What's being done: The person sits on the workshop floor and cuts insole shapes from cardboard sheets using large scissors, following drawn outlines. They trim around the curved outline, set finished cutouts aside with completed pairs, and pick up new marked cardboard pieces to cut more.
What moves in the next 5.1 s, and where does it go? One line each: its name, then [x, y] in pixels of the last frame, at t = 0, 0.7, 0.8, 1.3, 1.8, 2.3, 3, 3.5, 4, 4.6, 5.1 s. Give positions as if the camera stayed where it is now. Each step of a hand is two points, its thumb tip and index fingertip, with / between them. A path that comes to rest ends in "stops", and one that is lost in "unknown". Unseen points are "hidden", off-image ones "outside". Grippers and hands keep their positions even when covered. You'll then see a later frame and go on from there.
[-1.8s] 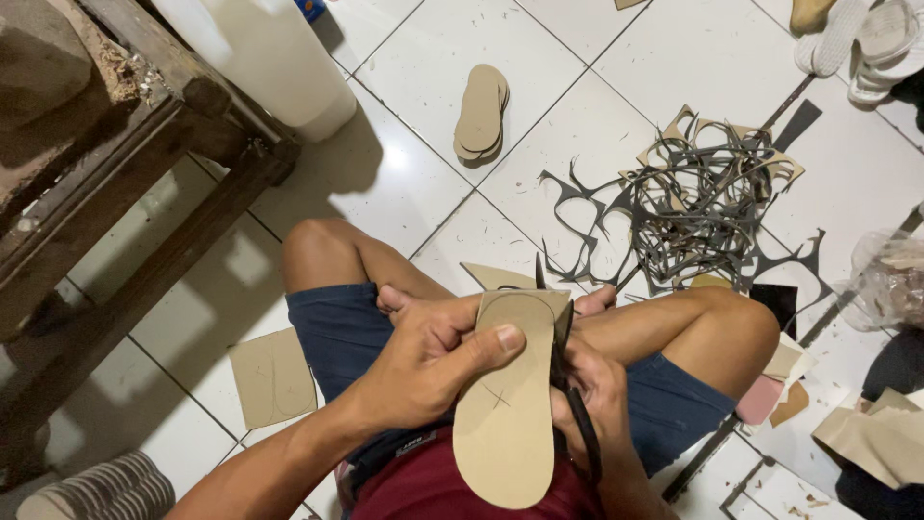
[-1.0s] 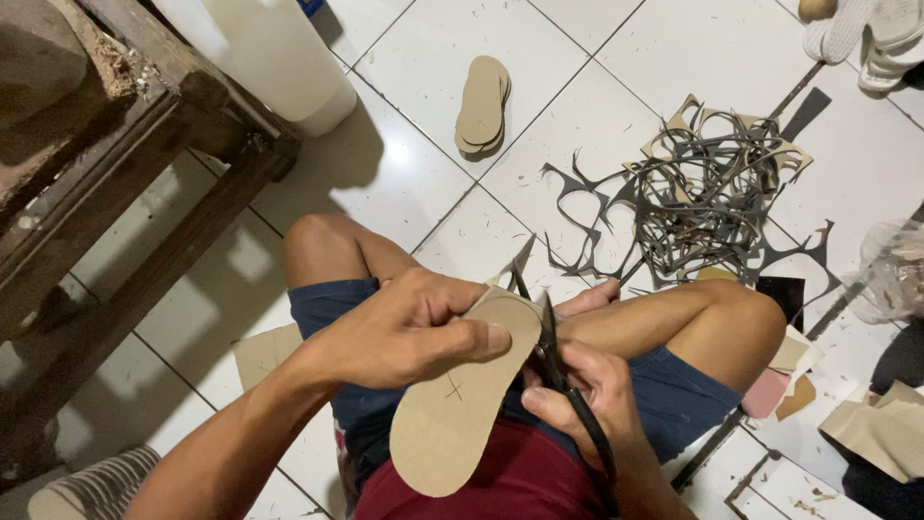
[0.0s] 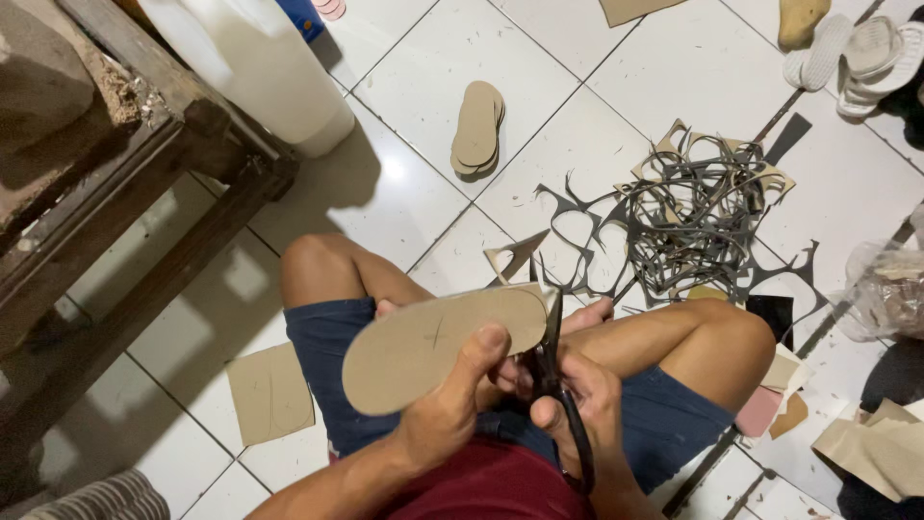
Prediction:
large black scissors: [549, 364] [546, 367] [550, 375] [539, 370] [531, 369] [574, 355] [564, 365] [583, 333] [597, 335] [584, 336] [594, 329]
tan insole cutout with dark gray back: [443, 342] [431, 327] [434, 326] [431, 308] [434, 302] [480, 343] [513, 334] [506, 329] [455, 212] [405, 96] [400, 85]
left hand: [492, 331]/[511, 352] [482, 338]/[483, 370] [484, 335]/[481, 370] [478, 337]/[489, 346] [475, 337]/[480, 348] [479, 314]/[491, 258] [498, 323]/[528, 306] [494, 325]/[511, 309] [471, 220]/[483, 170] [488, 222]/[486, 220] [401, 95]/[385, 47]
right hand: [541, 409]/[523, 367] [544, 422]/[527, 388] [548, 421]/[527, 376] [540, 435]/[512, 386] [532, 435]/[514, 394] [549, 392]/[532, 377] [535, 379]/[536, 357] [562, 340]/[555, 365] [581, 332]/[567, 347] [563, 333]/[558, 350] [575, 341]/[573, 357]

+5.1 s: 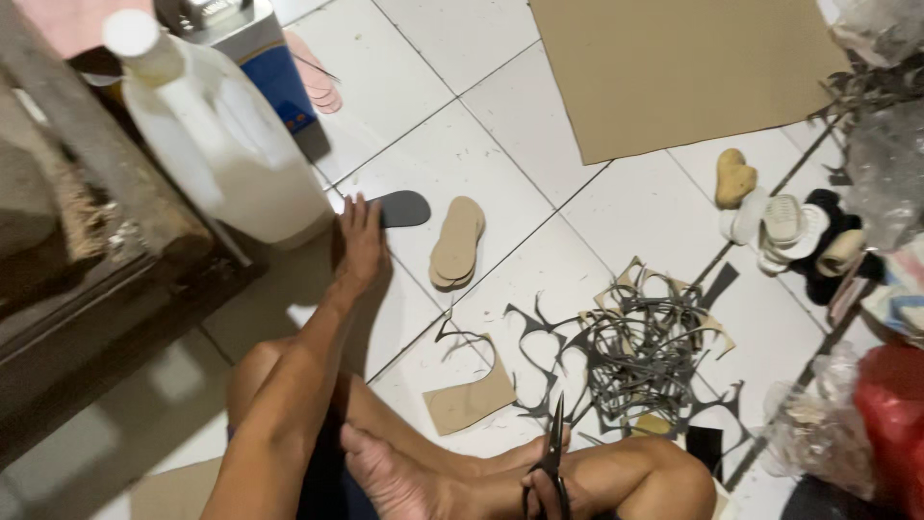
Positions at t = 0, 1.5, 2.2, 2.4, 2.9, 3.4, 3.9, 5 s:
large black scissors: [553, 459] [533, 471] [567, 498] [590, 480] [600, 503] [545, 500] outside outside
tan insole cutout with dark gray back: [394, 209] [468, 254] stops
marked cardboard piece with trailing strip: [469, 400] [463, 405] [502, 439] [512, 432] [541, 501] [512, 485] outside outside
left hand: [392, 213]/[384, 171] [463, 389]/[477, 363] [503, 459]/[462, 385] [497, 469]/[496, 451] [531, 508]/[535, 455] [516, 474]/[516, 449] [526, 511]/outside outside
right hand: [535, 471]/[531, 488] [513, 467]/[508, 478] outside/[535, 484] [550, 498]/[548, 461] outside/[542, 518] outside/[515, 489] outside/[509, 489] outside/[509, 507]

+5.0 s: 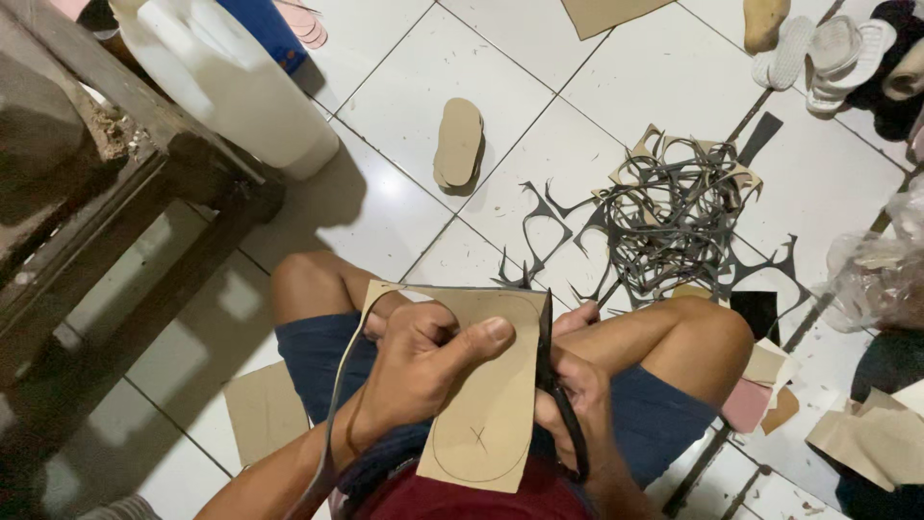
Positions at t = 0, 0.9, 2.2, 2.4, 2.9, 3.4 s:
large black scissors: [547, 368] [532, 367] [543, 367] [535, 362] [528, 364] [527, 370]
marked cardboard piece with trailing strip: [488, 387] [432, 389] [428, 332] [420, 308] [416, 298] [424, 291]
left hand: [502, 325]/[467, 371] [488, 338]/[412, 349] [479, 332]/[491, 353] [469, 318]/[473, 348] [469, 320]/[457, 349] [466, 334]/[468, 327]
right hand: [526, 386]/[516, 351] [520, 408]/[509, 382] [534, 405]/[519, 358] [534, 413]/[510, 366] [532, 421]/[503, 374] [535, 424]/[506, 371]

